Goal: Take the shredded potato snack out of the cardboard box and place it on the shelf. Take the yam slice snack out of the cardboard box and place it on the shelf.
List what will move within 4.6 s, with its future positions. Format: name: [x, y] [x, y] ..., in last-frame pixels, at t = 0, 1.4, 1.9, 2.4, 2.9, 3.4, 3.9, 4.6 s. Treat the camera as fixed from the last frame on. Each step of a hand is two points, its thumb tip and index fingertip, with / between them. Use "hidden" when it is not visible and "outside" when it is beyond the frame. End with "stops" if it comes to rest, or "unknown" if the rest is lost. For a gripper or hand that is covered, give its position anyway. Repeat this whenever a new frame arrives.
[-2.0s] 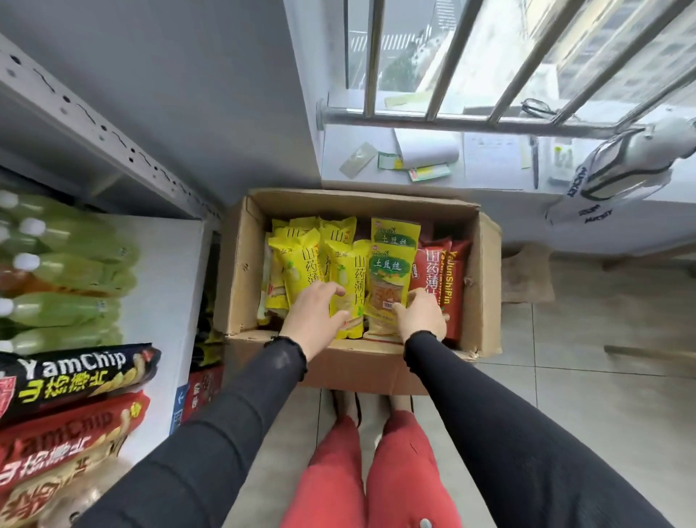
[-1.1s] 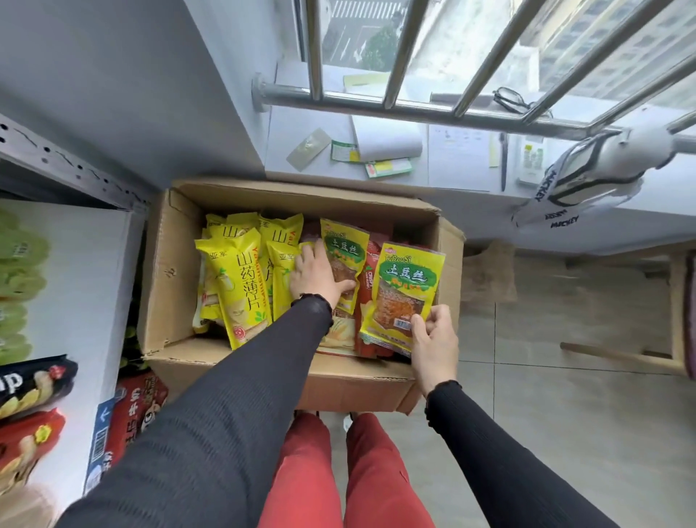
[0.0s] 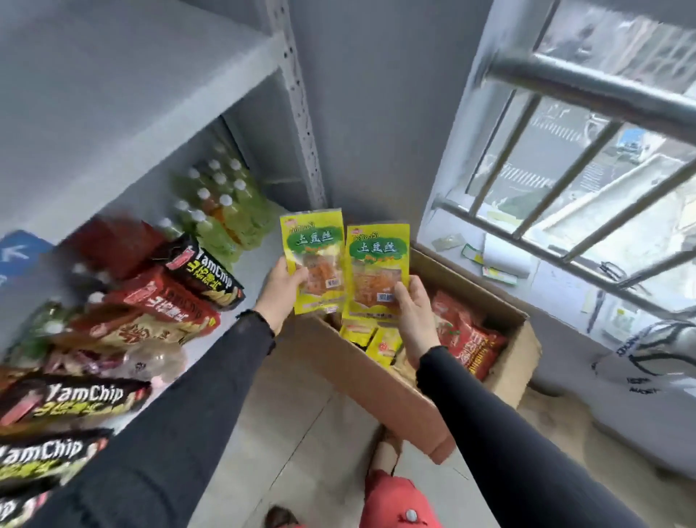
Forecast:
yellow-green shredded potato packet: [377, 272] outside outside outside stops
yellow-green shredded potato packet: [315, 261] hidden outside outside outside stops
yellow yam slice bag: [358, 330] [358, 330] [358, 330] [358, 330] [358, 330] [358, 330] [358, 330] [365, 305]
yellow yam slice bag: [384, 344] [384, 344] [384, 344] [384, 344] [384, 344] [384, 344] [384, 344] [394, 328]
left hand: [307, 270]/[305, 261] outside outside outside outside [261, 444]/[273, 406] [348, 333]/[350, 309] [375, 303]/[356, 279]
right hand: [393, 281]/[392, 280] outside outside outside outside [331, 477]/[347, 439] [394, 360]/[410, 343] [380, 342]/[404, 343]

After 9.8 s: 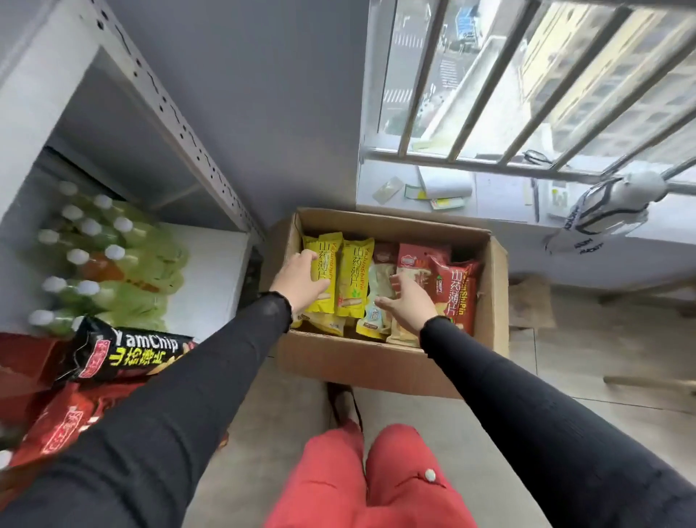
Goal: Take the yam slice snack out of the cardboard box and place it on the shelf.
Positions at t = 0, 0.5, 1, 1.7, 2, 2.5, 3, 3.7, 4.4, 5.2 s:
yellow yam slice bag: [322, 272] [322, 274] [329, 282] [306, 280] [296, 273] [272, 268] outside hidden hidden hidden
yellow yam slice bag: [355, 278] [354, 274] [360, 277] [341, 286] [340, 280] [339, 260] [56, 193] hidden hidden hidden
left hand: [327, 280]/[315, 255] [321, 265]/[300, 262] [342, 277]/[320, 277] [322, 271]/[294, 273] [310, 271]/[285, 267] [285, 258]/[261, 255] outside unknown
right hand: [375, 300]/[391, 279] [352, 294]/[373, 288] [355, 300]/[369, 292] [347, 304]/[359, 286] [321, 314]/[357, 289] [340, 288]/[344, 277] [111, 257]/[120, 208] unknown

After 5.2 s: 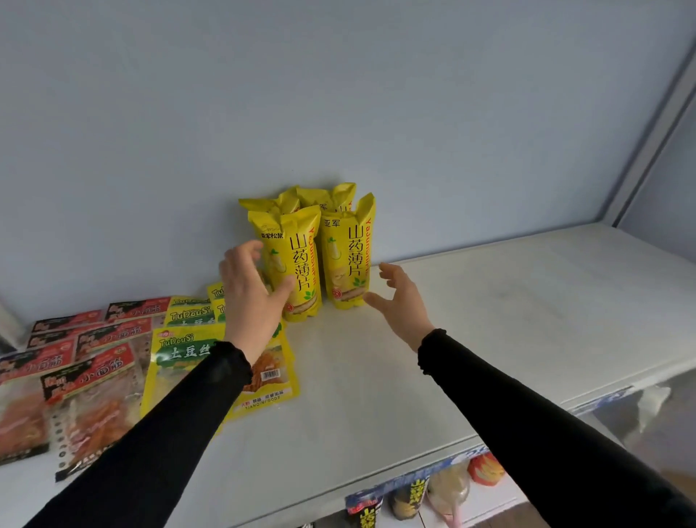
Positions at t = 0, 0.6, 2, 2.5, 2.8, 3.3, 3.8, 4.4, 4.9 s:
red yam slice bag: outside outside outside outside outside outside outside [640, 384] [457, 261]
red yam slice bag: outside outside outside outside outside outside outside [667, 370] [518, 260]
left hand: [295, 280]/[261, 250] [527, 375]/[528, 343] outside outside outside outside outside [631, 381]/[572, 339] [455, 261]/[428, 241]
right hand: [364, 293]/[381, 269] [583, 424]/[598, 390] outside outside outside outside outside [682, 417]/[665, 386] [512, 288]/[516, 274]

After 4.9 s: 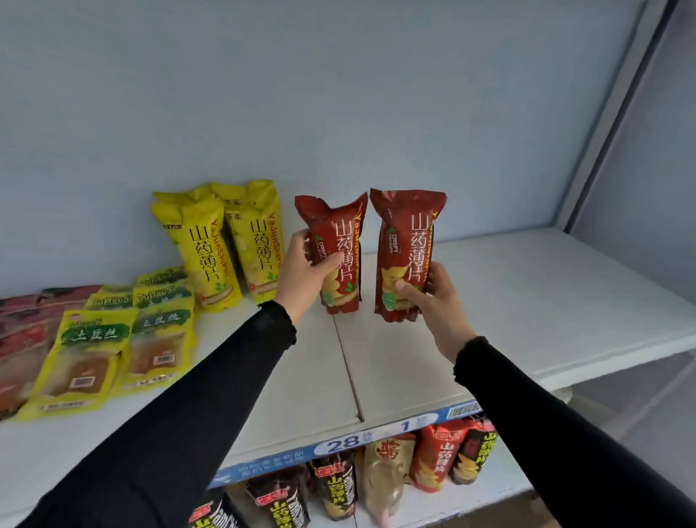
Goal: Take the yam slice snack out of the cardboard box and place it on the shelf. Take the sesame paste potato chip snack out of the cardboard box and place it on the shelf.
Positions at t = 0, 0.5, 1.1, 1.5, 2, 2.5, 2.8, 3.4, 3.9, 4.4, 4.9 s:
red yam slice bag: [335, 253] [313, 235] [323, 234] [312, 236] [299, 236] [294, 236] [298, 235] [290, 232] stops
red yam slice bag: [406, 255] [377, 225] [373, 226] [371, 226] [345, 225] [339, 226] stops
left hand: [344, 254]/[323, 235] [322, 228]/[302, 217] [339, 204]/[294, 161] [316, 207]/[310, 189] [297, 207]/[297, 188] [299, 208]/[294, 182] [319, 198]/[317, 169] [517, 403]/[527, 366] outside outside outside
right hand: [396, 282]/[411, 269] [374, 243]/[385, 233] [369, 246]/[381, 232] [367, 246]/[378, 231] [340, 244]/[354, 228] [335, 247]/[349, 230] [367, 253]/[382, 231] [599, 451]/[615, 406] outside outside outside

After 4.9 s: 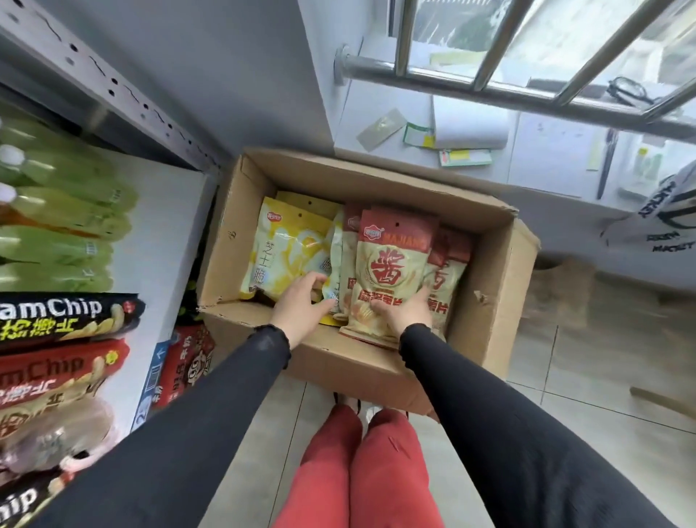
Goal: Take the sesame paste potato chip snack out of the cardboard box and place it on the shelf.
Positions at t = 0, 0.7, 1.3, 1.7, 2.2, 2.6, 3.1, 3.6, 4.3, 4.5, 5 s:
red and cream sesame paste chip bag: [387, 277] [475, 302] [386, 244] hidden hidden hidden hidden hidden outside outside hidden
red and cream sesame paste chip bag: hidden [406, 276] [267, 226] hidden hidden hidden hidden hidden hidden hidden hidden
left hand: [332, 299]/[325, 279] [405, 277]/[371, 244] [281, 233]/[278, 218] unknown
right hand: [371, 299]/[426, 281] [458, 324]/[471, 309] [384, 297]/[390, 269] unknown

